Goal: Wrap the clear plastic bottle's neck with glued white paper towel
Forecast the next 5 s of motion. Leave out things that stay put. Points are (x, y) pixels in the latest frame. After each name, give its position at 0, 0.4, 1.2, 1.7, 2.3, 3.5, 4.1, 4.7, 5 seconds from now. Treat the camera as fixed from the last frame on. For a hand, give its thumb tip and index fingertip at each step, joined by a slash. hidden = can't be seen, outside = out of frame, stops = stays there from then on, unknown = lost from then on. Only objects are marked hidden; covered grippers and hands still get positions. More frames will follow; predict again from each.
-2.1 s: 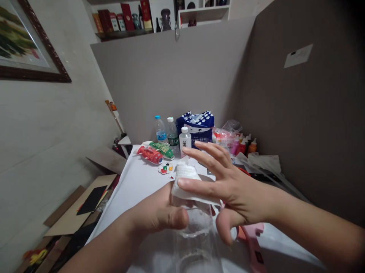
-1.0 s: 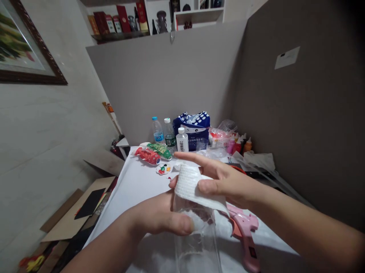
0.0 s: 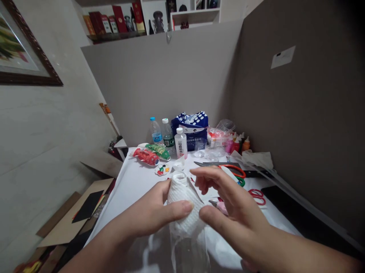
clear plastic bottle with white paper towel on its neck: (187, 227) (187, 229) (189, 232) (190, 239) (192, 232) (182, 235) (187, 235) (178, 235) (173, 225)
small red-handled scissors: (255, 196) (255, 196) (255, 196) (255, 196) (251, 194) (221, 167) (225, 176) (259, 161) (234, 234)
left hand: (194, 204)/(199, 187) (186, 192)/(197, 187) (193, 216)/(195, 187) outside/(206, 200) (197, 259)/(203, 195) (199, 195)/(211, 209) (204, 200)/(222, 210) (195, 192)/(213, 205) (180, 177)/(202, 188)
right hand: (197, 216)/(192, 176) (215, 245)/(198, 232) (228, 211)/(234, 225) unknown

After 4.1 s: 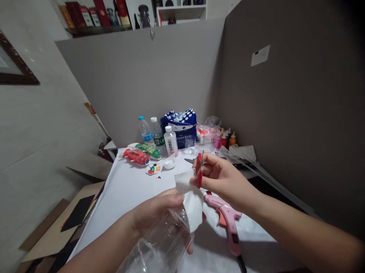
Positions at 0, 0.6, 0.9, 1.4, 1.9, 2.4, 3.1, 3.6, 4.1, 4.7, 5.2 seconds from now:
clear plastic bottle with white paper towel on its neck: (168, 231) (161, 232) (154, 223) (155, 226) (153, 227) (152, 231) (154, 231) (157, 232) (168, 229) (179, 225) (183, 221)
small red-handled scissors: (200, 171) (224, 155) (210, 225) (201, 238) (194, 233) (193, 238) (192, 241) (193, 235) (201, 232) (207, 228) (206, 223)
left hand: (184, 195)/(203, 204) (178, 188)/(196, 200) (162, 175)/(184, 184) (161, 179)/(186, 187) (158, 190)/(190, 175) (158, 200)/(190, 173) (160, 209)/(193, 180) (163, 215)/(193, 183) unknown
right hand: (189, 180)/(197, 171) (207, 166)/(205, 168) (204, 253)/(221, 259) outside outside/(213, 272) outside outside outside (202, 270)/(228, 272) (213, 267)/(229, 266) (207, 256)/(223, 261)

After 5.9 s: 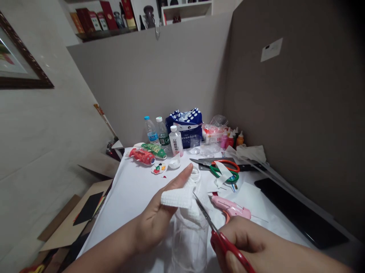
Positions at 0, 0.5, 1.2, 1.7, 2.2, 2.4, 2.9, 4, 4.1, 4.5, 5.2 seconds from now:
clear plastic bottle with white paper towel on its neck: (190, 224) (189, 227) (189, 226) (185, 236) (167, 232) (163, 225) (164, 226) (169, 230) (167, 230) (169, 233) (165, 235)
small red-handled scissors: (217, 234) (216, 231) (215, 231) (220, 261) (227, 265) (247, 227) (209, 207) (241, 166) (241, 190) (228, 243) (221, 237)
left hand: (175, 195)/(184, 170) (173, 191)/(179, 168) (174, 190)/(184, 173) (167, 192)/(179, 162) (182, 190)/(174, 160) (173, 174)/(178, 162) (174, 171)/(182, 163) (192, 194)/(205, 189) (185, 186)/(203, 192) (180, 180)/(207, 205) (189, 191)/(205, 210)
right hand: outside (222, 268)/(245, 271) (223, 270)/(243, 272) outside outside (248, 262)/(245, 252) (192, 241)/(196, 213) (215, 179)/(219, 175) (221, 212)/(229, 207) outside outside/(242, 266)

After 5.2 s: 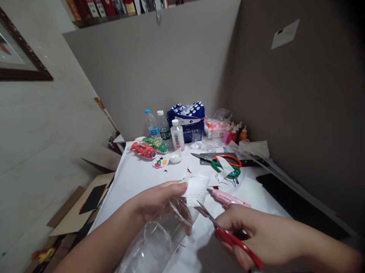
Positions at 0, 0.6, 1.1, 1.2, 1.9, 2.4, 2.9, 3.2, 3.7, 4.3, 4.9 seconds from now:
clear plastic bottle with white paper towel on its neck: (165, 227) (162, 231) (163, 231) (163, 231) (162, 230) (163, 230) (162, 225) (159, 228) (155, 231) (155, 233) (158, 231)
small red-handled scissors: (221, 230) (216, 230) (217, 230) (216, 230) (215, 231) (213, 230) (221, 239) (220, 238) (217, 240) (215, 243) (214, 236)
left hand: (190, 184)/(206, 204) (188, 180)/(202, 208) (187, 179)/(196, 209) (188, 178)/(196, 209) (188, 183)/(195, 204) (187, 184)/(198, 193) (184, 183)/(197, 201) (180, 182)/(204, 195) (175, 184)/(204, 203) (178, 192)/(206, 210) (182, 187)/(205, 195)
right hand: (232, 268)/(242, 258) (224, 268)/(240, 256) (227, 265)/(240, 255) (227, 262)/(239, 255) (228, 265)/(238, 253) (226, 263)/(236, 258) (243, 272)/(248, 257) outside/(246, 258) outside/(233, 268) outside/(237, 268) outside/(237, 266)

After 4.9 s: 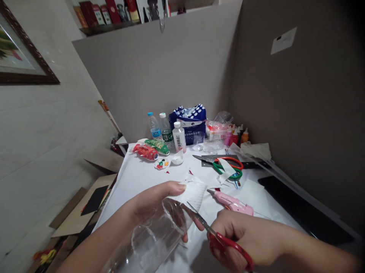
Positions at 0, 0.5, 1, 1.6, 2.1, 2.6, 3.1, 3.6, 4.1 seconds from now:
clear plastic bottle with white paper towel on its neck: (161, 229) (168, 233) (169, 226) (171, 229) (169, 231) (169, 232) (168, 231) (157, 223) (154, 223)
small red-handled scissors: (215, 236) (217, 243) (220, 230) (220, 231) (220, 233) (220, 233) (217, 233) (217, 248) (224, 232)
left hand: (184, 187)/(206, 196) (173, 229)/(185, 167) (181, 188)/(184, 163) (185, 180)/(189, 164) (190, 186)/(191, 168) (192, 188)/(193, 169) (191, 190)/(195, 173) (179, 174)/(197, 178) (174, 173)/(197, 176)
right hand: outside/(237, 265) outside/(243, 268) (228, 270)/(241, 256) outside/(242, 257) outside/(245, 260) (234, 271)/(245, 261) (230, 269)/(241, 261) outside/(247, 270) outside/(234, 258)

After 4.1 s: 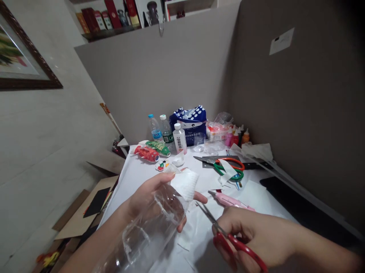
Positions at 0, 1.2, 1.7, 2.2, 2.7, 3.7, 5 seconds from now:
clear plastic bottle with white paper towel on its neck: (155, 224) (172, 227) (172, 227) (172, 227) (171, 227) (172, 226) (181, 226)
small red-handled scissors: (225, 234) (236, 232) (231, 235) (228, 231) (226, 228) (226, 227) (239, 189)
left hand: (174, 174)/(198, 177) (197, 216)/(199, 206) (197, 217)/(199, 202) (198, 219)/(199, 207) (198, 219)/(198, 208) (198, 219)/(198, 204) (207, 230)/(202, 175)
right hand: outside/(235, 260) (240, 264)/(255, 265) outside/(256, 267) (244, 268)/(252, 256) (238, 261)/(249, 260) (237, 257)/(249, 259) (213, 197)/(212, 181)

